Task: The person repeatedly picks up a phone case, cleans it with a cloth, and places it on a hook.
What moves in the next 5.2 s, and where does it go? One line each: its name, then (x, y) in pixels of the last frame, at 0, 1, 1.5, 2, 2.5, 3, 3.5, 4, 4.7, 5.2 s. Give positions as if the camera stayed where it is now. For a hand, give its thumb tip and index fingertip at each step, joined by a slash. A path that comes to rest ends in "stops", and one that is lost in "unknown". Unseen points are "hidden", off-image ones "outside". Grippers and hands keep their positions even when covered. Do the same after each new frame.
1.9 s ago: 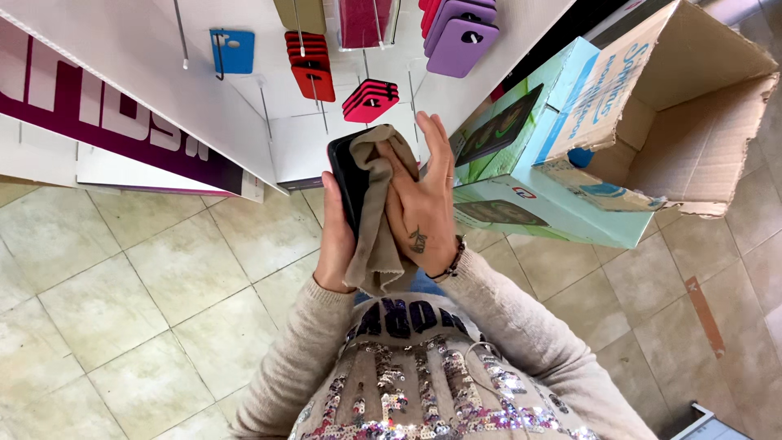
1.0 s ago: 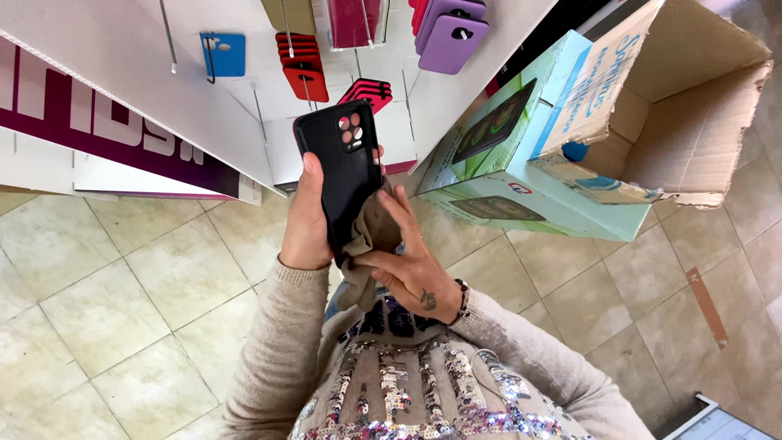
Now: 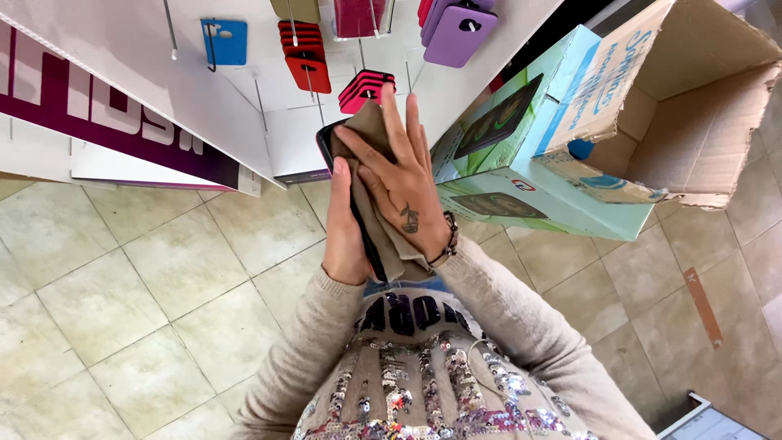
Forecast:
pink and black phone case: (354, 196) (350, 169) (347, 173) (349, 175) (347, 171) (356, 168) (357, 179) (354, 178) (324, 198) (335, 210)
beige cleaning cloth: (373, 183) (377, 192) (377, 193) (389, 238) (393, 216) (371, 236) (370, 257) (367, 256) (362, 242) (357, 187)
left hand: (334, 149)/(381, 136) (358, 177)/(362, 161) (351, 184)/(354, 153) (338, 175)/(338, 136) (328, 198)/(332, 167) (342, 206)/(357, 168) (316, 184)/(350, 153) (320, 178)/(373, 158) (288, 169)/(341, 154) (291, 162)/(343, 160)
right hand: (361, 165)/(340, 131) (370, 176)/(372, 141) (363, 185)/(365, 150) (399, 221)/(386, 208) (394, 222)/(388, 218) (366, 204)/(356, 195) (383, 224)/(366, 227) (377, 207)/(352, 205) (351, 232)/(360, 229) (355, 190)/(348, 173)

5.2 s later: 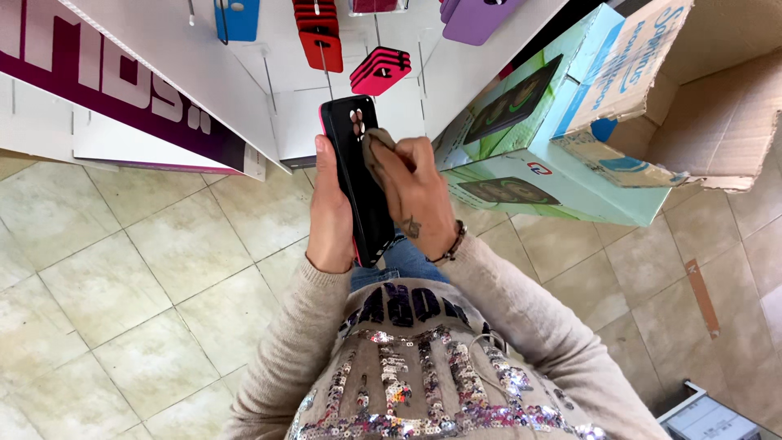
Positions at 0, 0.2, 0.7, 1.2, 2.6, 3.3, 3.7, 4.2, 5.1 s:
pink and black phone case: (359, 181) (354, 174) (350, 147) (341, 149) (318, 151) (358, 194) (345, 162) (352, 208) (370, 222)
beige cleaning cloth: (380, 159) (379, 174) (379, 176) (383, 264) (427, 205) (387, 179) (370, 204) (418, 129) (402, 168)
left hand: (316, 129)/(367, 129) (323, 129)/(368, 132) (366, 143)/(364, 129) (345, 148)/(349, 128) (234, 143)/(307, 95) (357, 149)/(344, 117) (357, 160)/(364, 136) (316, 196)/(345, 184) (331, 186)/(383, 207)
right hand: (378, 162)/(371, 145) (382, 180)/(373, 160) (373, 178)/(361, 161) (378, 219)/(362, 223) (452, 178)/(446, 155) (411, 208)/(394, 192) (353, 274)/(320, 274) (378, 202)/(359, 159) (405, 182)/(390, 161)

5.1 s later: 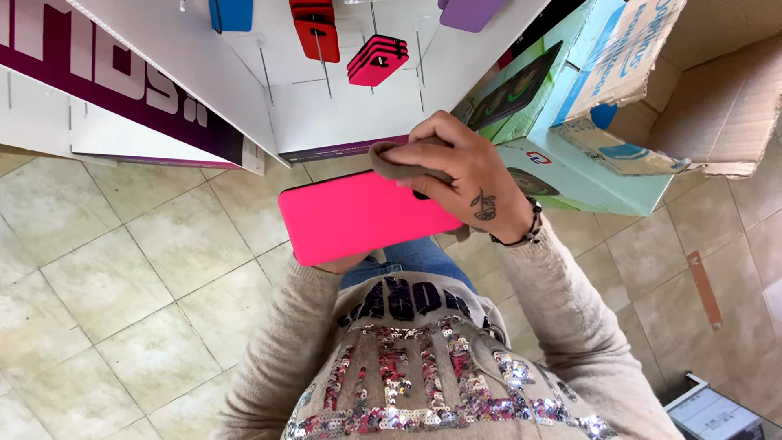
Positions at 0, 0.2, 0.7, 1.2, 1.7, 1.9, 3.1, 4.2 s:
pink and black phone case: (367, 215) (366, 234) (382, 225) (397, 195) (382, 192) (361, 143) (378, 181) (376, 181)
beige cleaning cloth: (397, 159) (390, 198) (417, 146) (422, 136) (413, 129) (361, 206) (405, 145) (413, 221)
left hand: (327, 179)/(379, 199) (318, 178)/(368, 206) (366, 234)/(389, 189) (387, 212)/(397, 157) (370, 198)/(369, 139) (326, 149)/(323, 99) (370, 213)/(362, 150) (335, 180)/(339, 148)
right hand: (400, 174)/(385, 151) (397, 202)/(377, 192) (394, 188)/(374, 170) (449, 169)/(428, 157) (403, 188)/(386, 151) (364, 265)/(338, 237) (402, 112)/(387, 76) (432, 224)/(412, 230)

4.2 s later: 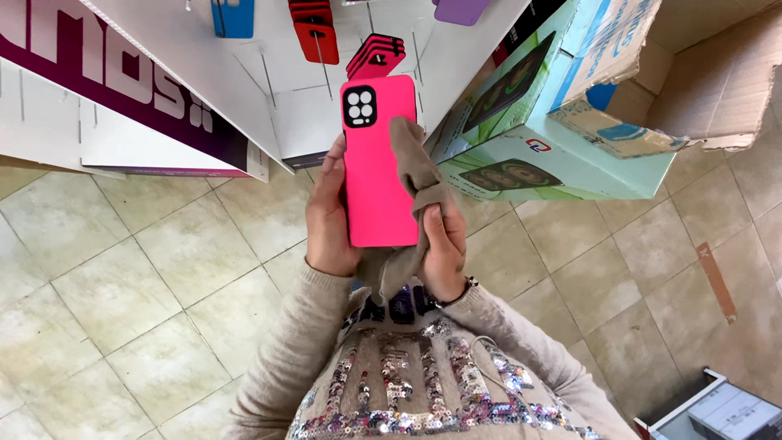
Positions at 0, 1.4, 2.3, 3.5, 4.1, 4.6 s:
pink and black phone case: (380, 163) (354, 146) (386, 190) (378, 170) (340, 171) (327, 142)
beige cleaning cloth: (418, 202) (369, 209) (397, 126) (397, 178) (374, 243) (350, 196)
left hand: (340, 162)/(342, 132) (322, 157)/(395, 151) (352, 165)/(398, 163) (358, 166)/(354, 132) (320, 176)/(315, 136) (362, 176)/(351, 153)
right hand: (436, 203)/(417, 210) (366, 256)/(345, 239) (399, 137)/(392, 123) (396, 197)/(396, 180) (382, 225)/(368, 221) (402, 230)/(389, 209)

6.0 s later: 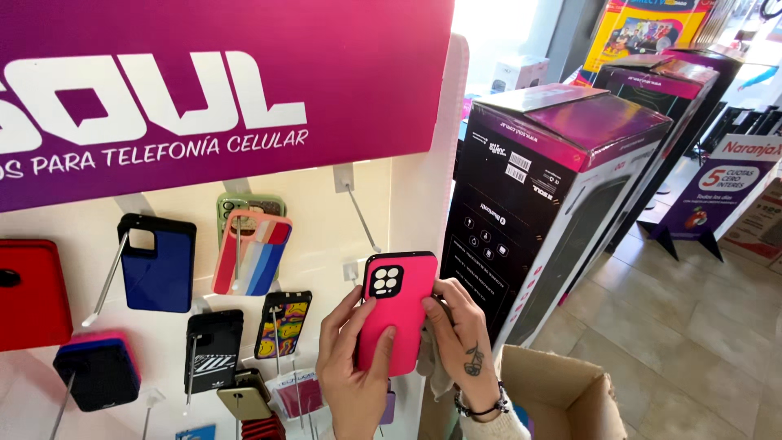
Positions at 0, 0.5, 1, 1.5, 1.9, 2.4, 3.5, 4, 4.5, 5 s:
pink and black phone case: (396, 313) (386, 278) (375, 244) (361, 217) (358, 210) (355, 217) hidden hidden hidden hidden
beige cleaning cloth: (430, 354) (420, 323) (388, 319) (375, 308) (374, 301) (374, 293) outside outside outside outside
blue and black phone case: outside outside outside outside outside outside outside outside outside (512, 426)
left hand: (387, 329)/(371, 299) (380, 293)/(361, 267) (366, 262)/(356, 239) (355, 246)/(342, 213) (353, 241)/(339, 205) (354, 280)/(353, 249) outside outside outside (524, 430)/(529, 414)
right hand: (424, 296)/(412, 289) (415, 268)/(414, 252) (387, 268)/(386, 231) (368, 241)/(369, 204) (367, 237)/(366, 198) (362, 277)/(354, 271) outside outside outside outside

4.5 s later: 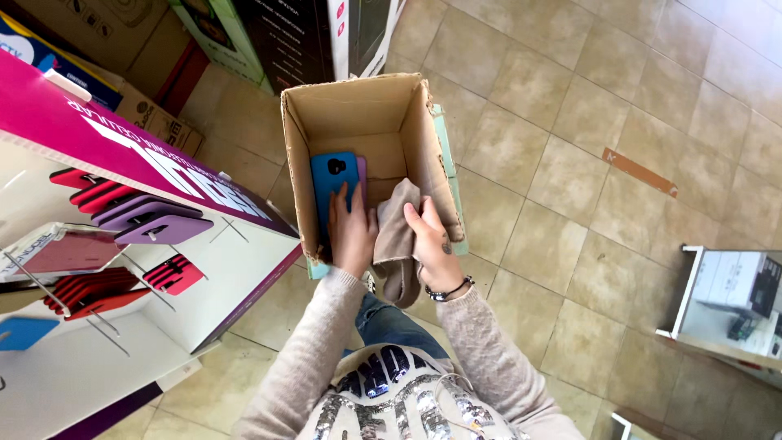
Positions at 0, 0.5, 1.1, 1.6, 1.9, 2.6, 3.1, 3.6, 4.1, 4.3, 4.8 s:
beige cleaning cloth: (397, 238) (391, 228) (391, 228) (397, 199) (366, 253) outside outside outside outside outside outside
blue and black phone case: (332, 181) (327, 179) (333, 170) (370, 214) (334, 292) outside outside outside outside outside outside
left hand: (372, 210)/(359, 183) (341, 177)/(344, 159) (359, 190)/(349, 148) (364, 218)/(346, 162) (327, 282)/(315, 225) outside/(163, 439) outside outside outside outside outside
right hand: (397, 200)/(407, 187) (394, 190)/(390, 189) (395, 188)/(392, 187) (402, 215)/(404, 189) (349, 316)/(342, 288) outside outside outside outside outside outside

